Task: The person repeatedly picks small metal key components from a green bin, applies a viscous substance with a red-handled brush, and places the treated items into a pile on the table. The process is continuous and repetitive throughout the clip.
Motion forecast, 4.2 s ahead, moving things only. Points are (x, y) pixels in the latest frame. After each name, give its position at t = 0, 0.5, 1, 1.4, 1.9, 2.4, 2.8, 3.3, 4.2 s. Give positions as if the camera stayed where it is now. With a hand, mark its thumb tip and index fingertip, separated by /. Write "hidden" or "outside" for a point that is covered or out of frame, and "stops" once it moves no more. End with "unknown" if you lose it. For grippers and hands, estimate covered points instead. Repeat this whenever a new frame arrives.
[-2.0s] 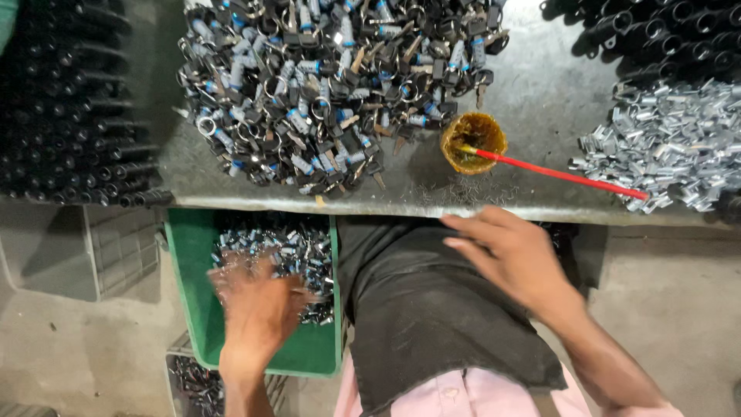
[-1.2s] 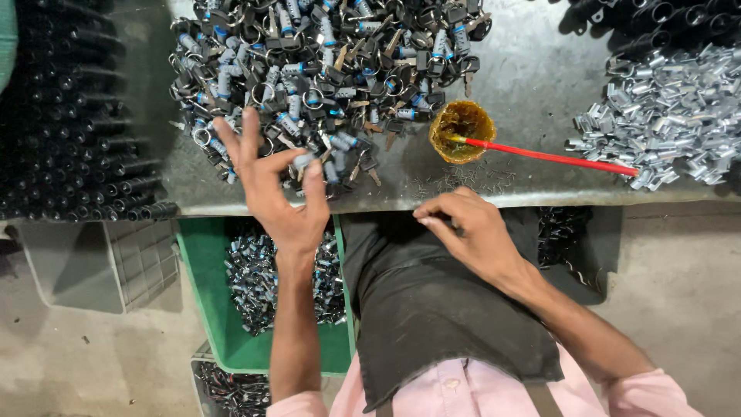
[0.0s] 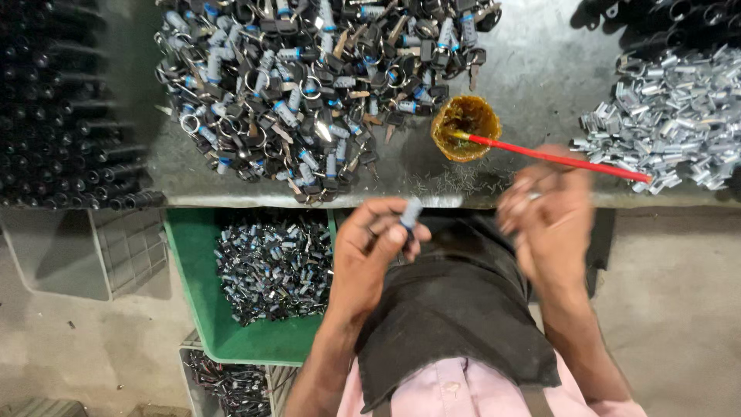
red-handled brush: (551, 158) (567, 173) (545, 159) (545, 159) (545, 159) (545, 159) (545, 159) (545, 159) (567, 143)
grey-blue lock cylinder with key: (410, 215) (422, 165) hidden hidden hidden hidden hidden hidden hidden
grey-blue lock cylinder with key: (307, 176) (307, 176) (307, 176) (315, 174) (366, 205) (334, 176) (395, 220) (406, 229) (411, 165)
left hand: (399, 231)/(405, 213) (407, 174)/(421, 167) (290, 270)/(278, 252) (331, 173)/(311, 160) (363, 209)/(375, 188) (334, 174)/(331, 151) (398, 231)/(399, 214) (403, 239)/(409, 224) (398, 174)/(407, 165)
right hand: (501, 196)/(537, 152) (593, 170)/(585, 172) (423, 237)/(415, 209) (383, 213)/(368, 189) (450, 227)/(453, 218) (446, 234)/(451, 228) (433, 245)/(441, 236) (421, 238)/(425, 230) (571, 142)/(573, 134)

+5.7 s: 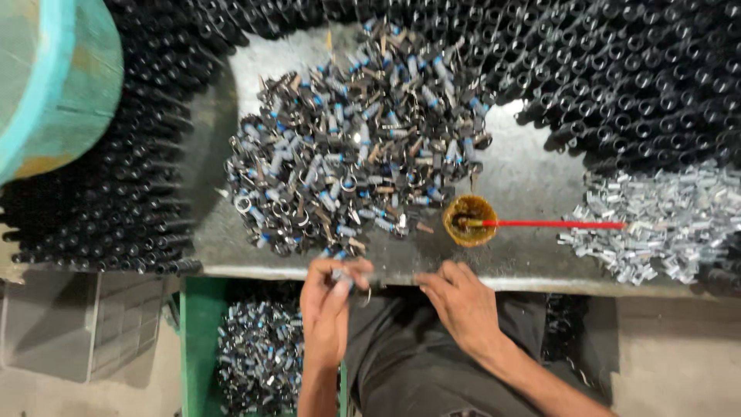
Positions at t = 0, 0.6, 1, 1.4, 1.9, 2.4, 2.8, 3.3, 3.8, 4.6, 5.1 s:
red-handled brush: (542, 225) (542, 225) (542, 225) (542, 225) (557, 251) (546, 215) (546, 215) (546, 215) (546, 215) (542, 224) (558, 257)
grey-blue lock cylinder with key: (344, 279) (421, 291) (429, 287) (426, 284) (436, 252) hidden hidden hidden hidden hidden hidden
grey-blue lock cylinder with key: hidden hidden hidden hidden hidden hidden hidden (360, 292) (422, 291) (428, 269) (431, 248)
left hand: (346, 282)/(349, 271) (418, 298)/(424, 281) (422, 298)/(429, 284) (420, 295)/(421, 282) (423, 259)/(434, 255) (297, 331)/(290, 315) (377, 235)/(374, 224) (351, 281)/(362, 281) (418, 300)/(420, 285) (417, 278)/(422, 267) (420, 253)/(431, 249)
right hand: (423, 292)/(420, 277) (442, 302)/(447, 294) (441, 300)/(445, 291) (518, 253)/(552, 215) (548, 247)/(546, 239) (448, 294)/(442, 271) (414, 286)/(408, 258) (425, 294)/(429, 286) (434, 301)/(439, 295) (534, 226)/(539, 217) (555, 247)/(553, 244)

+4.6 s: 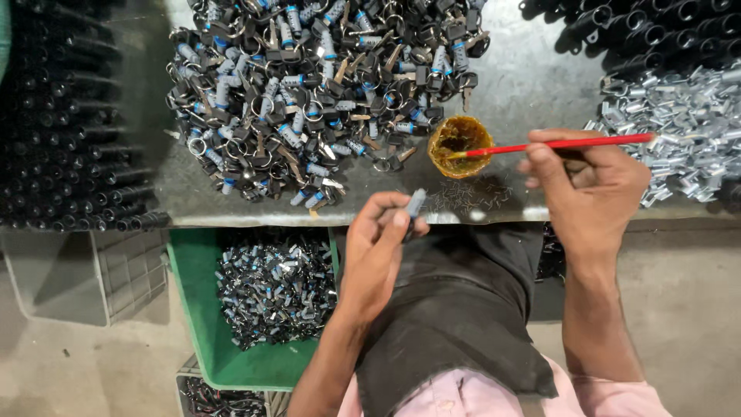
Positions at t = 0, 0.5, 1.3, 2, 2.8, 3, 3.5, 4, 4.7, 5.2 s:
red-handled brush: (551, 145) (568, 184) (539, 171) (539, 171) (539, 171) (539, 171) (539, 171) (550, 172) (580, 171) (540, 139)
grey-blue lock cylinder with key: (415, 206) (418, 182) hidden hidden hidden hidden hidden hidden hidden hidden
grey-blue lock cylinder with key: hidden hidden hidden (393, 241) (414, 244) (417, 245) (421, 245) (419, 209) (396, 224) hidden
grey-blue lock cylinder with key: hidden hidden hidden (229, 185) (229, 185) (229, 185) (229, 185) (229, 185) (229, 185) (257, 191)
left hand: (401, 217)/(407, 204) (404, 188)/(418, 182) (356, 153)/(358, 142) (387, 242)/(406, 235) (408, 254)/(418, 233) (413, 256)/(421, 233) (420, 256)/(428, 234) (406, 223)/(410, 212) (393, 230)/(404, 214) (367, 182)/(362, 164)
right hand: (541, 148)/(547, 136) (565, 173)/(563, 168) (403, 227)/(395, 192) (430, 239)/(431, 232) (429, 251)/(433, 245) (434, 253)/(438, 245) (441, 254)/(445, 245) (537, 174)/(550, 163) (573, 168)/(576, 160) (487, 263)/(482, 240)

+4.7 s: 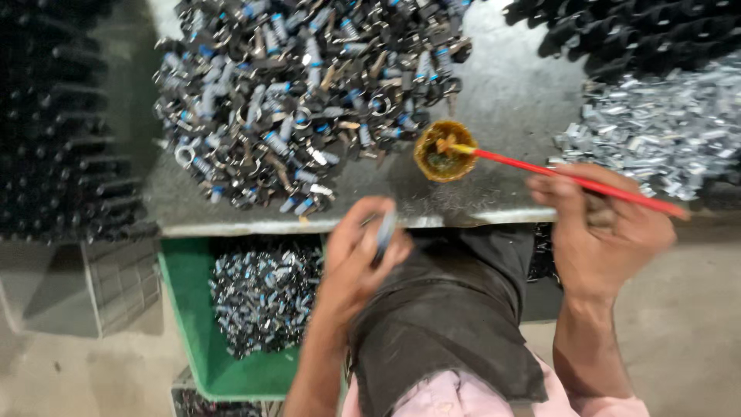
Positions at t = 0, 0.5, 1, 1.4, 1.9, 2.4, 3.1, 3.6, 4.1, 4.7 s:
red-handled brush: (565, 177) (524, 145) (524, 145) (524, 145) (524, 145) (524, 145) (524, 145) (524, 145) (526, 158) (535, 160)
grey-blue lock cylinder with key: (215, 195) (244, 200) (270, 205) (290, 208) (257, 218) (340, 233) (399, 234) (402, 244) (392, 184) (268, 268)
left hand: (381, 238)/(392, 221) (357, 187)/(352, 170) unknown
right hand: (560, 173)/(562, 165) (476, 270)/(472, 246) (429, 288)/(421, 262) (480, 228)/(477, 209) (536, 193)/(498, 171) (516, 220)/(509, 195) (420, 241)/(424, 234) (416, 255)/(434, 221) (525, 158)/(528, 149) (524, 155)/(527, 153)

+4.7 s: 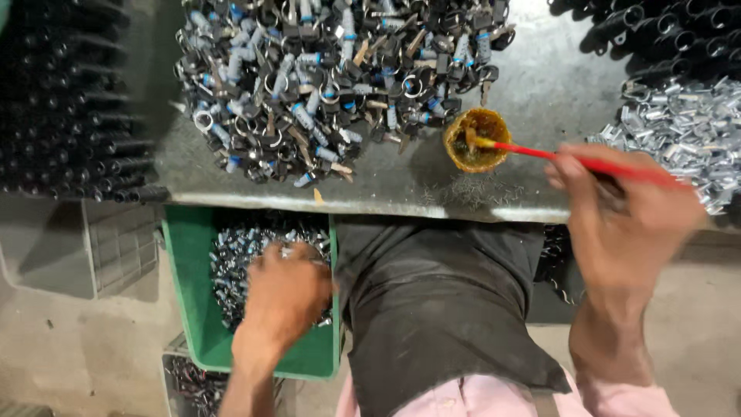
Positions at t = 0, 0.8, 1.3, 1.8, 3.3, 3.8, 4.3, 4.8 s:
red-handled brush: (581, 162) (567, 132) stops
bunch of black-headed keys: hidden (365, 173) (400, 235) (461, 239) (435, 249) (441, 247) (441, 240) (440, 249)
left hand: (359, 270)/(353, 261) (370, 173)/(355, 168) (386, 240)/(387, 232) (408, 129)/(430, 99) (376, 165)/(379, 149) (395, 124)/(407, 104) (422, 259)/(430, 239) (388, 168)/(390, 151)
right hand: (568, 156)/(570, 154) (438, 249)/(429, 234) (425, 227)/(387, 222) (468, 236)/(449, 226) (444, 234)/(422, 229) (456, 235)/(431, 228) (455, 216)/(417, 211) (449, 231)/(423, 223)

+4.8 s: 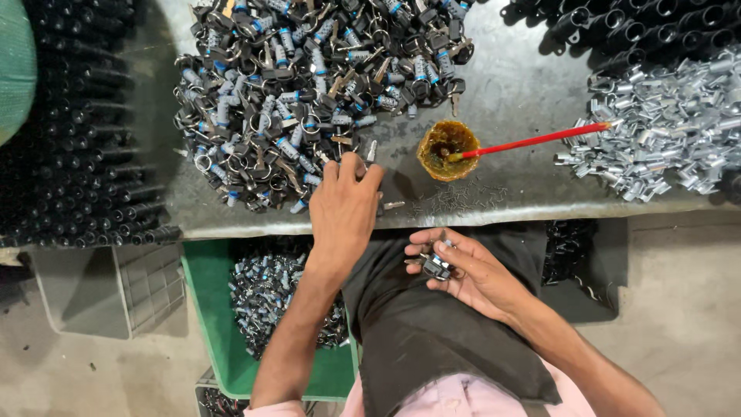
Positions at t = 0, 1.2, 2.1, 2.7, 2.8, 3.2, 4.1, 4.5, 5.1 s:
bunch of black-headed keys: (435, 265) (434, 283) (427, 286) (438, 278) (450, 274) (483, 263) (509, 267) (690, 181) hidden
grey-blue lock cylinder with key: hidden hidden (349, 191) (366, 192) stops
left hand: (379, 192)/(378, 177) (348, 165)/(342, 157) (332, 182)/(332, 175) (353, 167)/(344, 147) (349, 145)/(339, 122) (334, 129)/(338, 115) (447, 108)/(446, 86) (409, 137)/(415, 113) (356, 74)/(351, 49)
right hand: (441, 247)/(418, 242) (435, 246)/(404, 251) (422, 264)/(398, 264) (435, 256)/(410, 252) (447, 252)/(421, 247) (486, 241)/(459, 235) (515, 244)/(486, 232) outside/(689, 138) unknown

